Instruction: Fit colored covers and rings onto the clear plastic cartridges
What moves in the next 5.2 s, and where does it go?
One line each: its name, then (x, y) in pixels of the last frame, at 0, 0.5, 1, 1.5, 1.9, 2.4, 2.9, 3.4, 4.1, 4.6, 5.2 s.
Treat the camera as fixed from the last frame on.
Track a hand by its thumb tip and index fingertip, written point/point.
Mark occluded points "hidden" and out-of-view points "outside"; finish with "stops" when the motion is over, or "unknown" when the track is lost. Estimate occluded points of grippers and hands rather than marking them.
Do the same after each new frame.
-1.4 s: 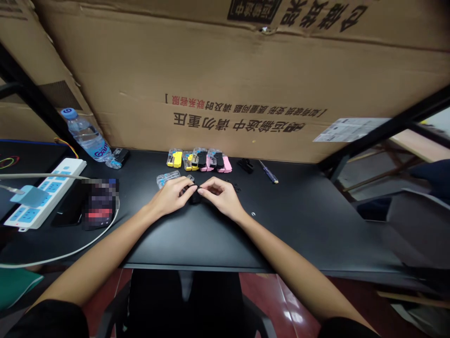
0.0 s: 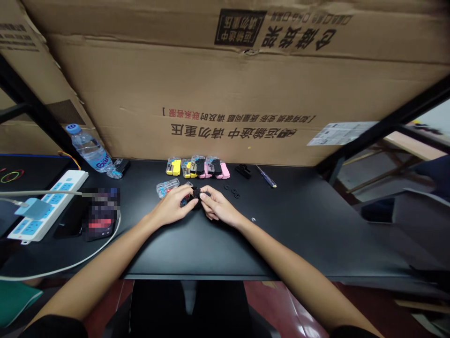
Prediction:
small black ring: (228, 189) (228, 189) (228, 189) (228, 189) (228, 189) (228, 189) (228, 189) (225, 190) (221, 191) (203, 191) (201, 192)
right hand: (199, 193)/(200, 196) (199, 193)/(200, 196) (197, 199)/(201, 201) (200, 192)/(202, 201) (198, 195)/(202, 198) (199, 197)/(203, 199) (198, 195)/(205, 199) (207, 187)/(208, 196) (221, 191)/(223, 190) (207, 194)/(200, 191) (205, 197)/(197, 193)

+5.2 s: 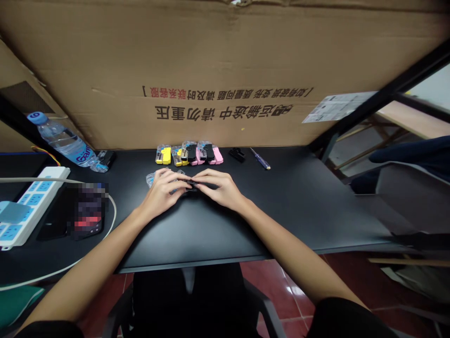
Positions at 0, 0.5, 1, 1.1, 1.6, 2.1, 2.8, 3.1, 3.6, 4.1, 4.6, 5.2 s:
black plastic cover: (191, 185) (193, 186) (193, 186) (193, 187) (195, 179) (202, 190) (205, 189) (204, 182) (205, 173) (197, 178) stops
clear plastic cartridge: (180, 174) (180, 174) (180, 174) (180, 174) (179, 178) (178, 182) (183, 186) (185, 186) (185, 176) stops
left hand: (187, 187)/(191, 189) (187, 188)/(192, 190) (188, 190)/(193, 190) (187, 189)/(193, 190) (186, 182)/(190, 178) (173, 178)/(176, 177) (184, 194)/(189, 182) (187, 193)/(190, 182) (182, 182)/(188, 170) (189, 179)/(186, 178) (189, 180)/(185, 181) (189, 185)/(184, 183)
right hand: (197, 185)/(188, 182) (197, 184)/(188, 180) (197, 183)/(187, 181) (197, 184)/(187, 181) (202, 176)/(195, 173) (210, 169)/(204, 170) (200, 196)/(201, 185) (201, 183)/(197, 176) (202, 170)/(200, 168) (193, 177)/(198, 184) (191, 180)/(194, 186) (191, 180)/(192, 185)

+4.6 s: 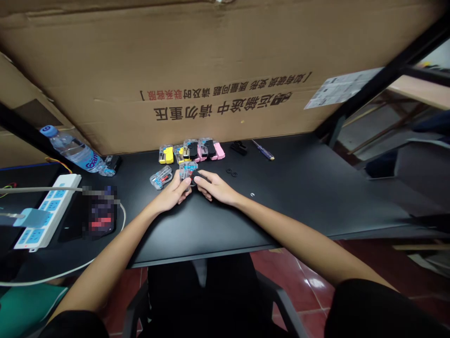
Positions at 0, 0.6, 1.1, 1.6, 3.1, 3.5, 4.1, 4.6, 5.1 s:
black plastic cover: (198, 176) (199, 176) (198, 176) (199, 176) (197, 176) (169, 166) (179, 195) (185, 178) (170, 152)
clear plastic cartridge: (188, 173) (189, 175) (189, 174) (190, 175) (194, 167) (176, 159) (185, 191) (180, 174) (175, 148)
clear plastic cartridge: (161, 177) (161, 177) (161, 177) (161, 177) (161, 177) (159, 174) (157, 173) (166, 189) (169, 189)
left hand: (192, 177)/(189, 178) (193, 181)/(188, 181) (193, 182)/(188, 179) (196, 182)/(193, 180) (191, 179)/(184, 185) (170, 161)/(171, 162) (163, 172)/(165, 172) (167, 179)/(168, 180) (168, 179)/(171, 180)
right hand: (194, 177)/(197, 183) (194, 176)/(196, 182) (194, 177)/(195, 181) (194, 176)/(194, 181) (192, 180)/(203, 188) (190, 186)/(192, 192) (188, 208)/(180, 186) (186, 188)/(177, 171) (184, 152)/(177, 138)

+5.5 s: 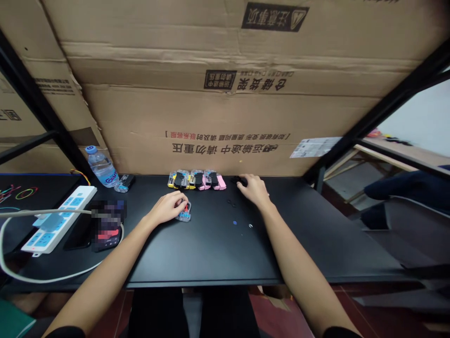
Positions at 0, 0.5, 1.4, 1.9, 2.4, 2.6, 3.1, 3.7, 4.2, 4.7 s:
black plastic cover: (243, 181) (235, 175) (189, 201) (190, 200) (189, 202) (190, 204) stops
small black ring: (233, 207) (233, 207) (234, 206) (234, 206) (204, 204) (199, 201) (193, 202) (192, 203) hidden hidden
left hand: (185, 203)/(187, 206) (186, 201)/(189, 196) (195, 204)/(195, 197) (193, 199)/(192, 194) (193, 198)/(195, 193) (193, 198)/(195, 196) (192, 197)/(196, 199) (192, 198)/(195, 199) (191, 200)/(194, 194) (191, 200)/(194, 192)
right hand: (239, 183)/(238, 177) (237, 177)/(236, 172) (196, 205)/(194, 193) (231, 207)/(236, 202) (203, 203)/(209, 202) (198, 201)/(202, 200) (197, 203)/(193, 203) (194, 204)/(192, 204) (193, 204)/(193, 198) (192, 204)/(194, 202)

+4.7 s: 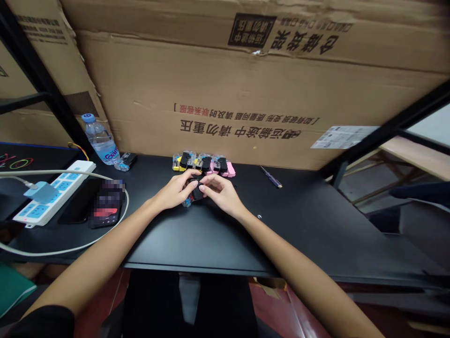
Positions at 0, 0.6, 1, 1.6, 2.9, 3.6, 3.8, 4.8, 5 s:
black plastic cover: (198, 190) (200, 184) (200, 182) (201, 180) (198, 188) stops
small black ring: hidden hidden hidden hidden (235, 187) (209, 183) (205, 182) stops
left hand: (198, 182)/(202, 175) (198, 185)/(205, 176) (199, 186)/(203, 173) (200, 186)/(204, 174) (193, 192)/(199, 188) (194, 191)/(202, 186) (195, 191)/(202, 186) stops
right hand: (199, 187)/(201, 185) (199, 186)/(202, 189) (202, 183)/(206, 188) (204, 183)/(208, 188) (234, 186)/(239, 184) (210, 184)/(208, 184) (210, 184)/(203, 183) (206, 186)/(203, 183) (207, 187)/(202, 186)

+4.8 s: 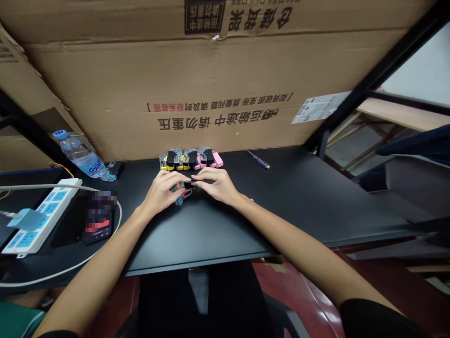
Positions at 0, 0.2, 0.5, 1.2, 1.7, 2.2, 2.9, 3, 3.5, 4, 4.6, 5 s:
black plastic cover: (188, 184) (188, 184) (189, 185) (188, 184) (189, 184) (188, 182) (198, 190) (198, 190) (202, 182) (202, 174) (194, 177) (193, 179)
clear plastic cartridge: (182, 197) (182, 197) (182, 197) (182, 197) (182, 197) (182, 197) (183, 195) (184, 194) (183, 194) (177, 173) (183, 177) (185, 178)
left hand: (186, 186)/(190, 182) (185, 186)/(190, 182) (183, 185)/(190, 182) (183, 184)/(189, 182) (188, 186)/(190, 181) (183, 184)/(189, 181) (183, 189)/(184, 184) (182, 187)/(186, 184) (189, 206)/(188, 192) (181, 172)/(178, 173) (189, 180)/(186, 179) (191, 184)/(186, 182)
right hand: (193, 182)/(189, 179) (194, 183)/(189, 182) (194, 183)/(190, 183) (195, 182)/(189, 181) (195, 180)/(189, 181) (193, 181)/(188, 180) (199, 175)/(204, 183) (201, 171)/(201, 177) (204, 188)/(196, 177) (202, 169)/(196, 168) (190, 176)/(191, 182) (188, 179)/(189, 184)

